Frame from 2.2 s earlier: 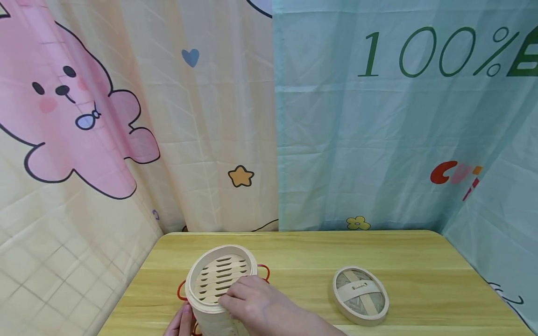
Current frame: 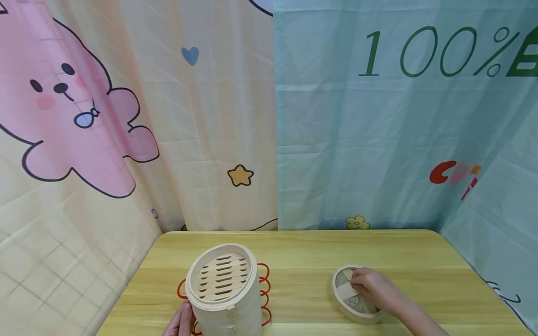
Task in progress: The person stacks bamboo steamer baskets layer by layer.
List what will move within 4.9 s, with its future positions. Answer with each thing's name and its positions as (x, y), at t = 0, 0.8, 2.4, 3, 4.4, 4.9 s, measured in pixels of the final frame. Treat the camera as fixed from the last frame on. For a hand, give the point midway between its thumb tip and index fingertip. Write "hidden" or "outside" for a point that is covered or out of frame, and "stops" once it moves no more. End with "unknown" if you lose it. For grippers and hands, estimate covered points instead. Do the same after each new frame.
round bamboo steamer lid: (359, 293) (359, 298) (243, 256) (223, 265) (225, 264) (219, 269)
right hand: (352, 290) (356, 290) (239, 244) (218, 254) (216, 253) (214, 256)

